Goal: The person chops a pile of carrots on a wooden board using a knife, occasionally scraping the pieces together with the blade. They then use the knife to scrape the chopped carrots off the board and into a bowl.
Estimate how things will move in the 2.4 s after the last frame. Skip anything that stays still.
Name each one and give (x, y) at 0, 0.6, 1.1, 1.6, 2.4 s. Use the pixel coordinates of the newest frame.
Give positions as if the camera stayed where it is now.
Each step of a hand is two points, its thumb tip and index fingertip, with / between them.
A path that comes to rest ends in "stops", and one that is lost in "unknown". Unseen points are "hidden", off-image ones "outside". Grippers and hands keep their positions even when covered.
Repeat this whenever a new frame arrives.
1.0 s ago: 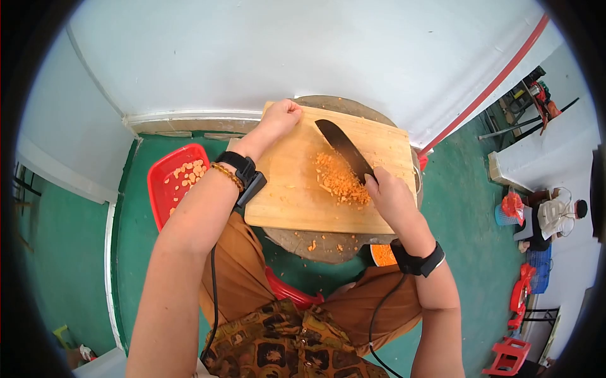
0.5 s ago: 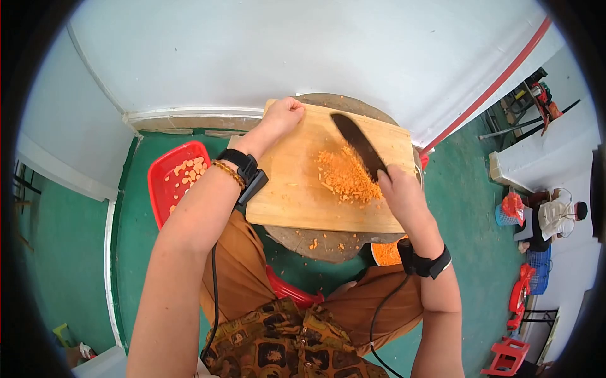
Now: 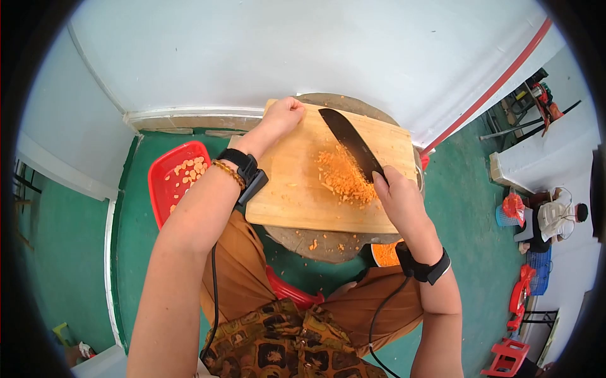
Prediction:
black-bladed kitchen knife: (354, 143) (354, 144) (356, 150) (367, 150) (368, 149)
right hand: (374, 177)/(381, 182) (375, 176)/(383, 182) (378, 177)/(386, 182) (387, 176)/(394, 181) (385, 175)/(393, 182)

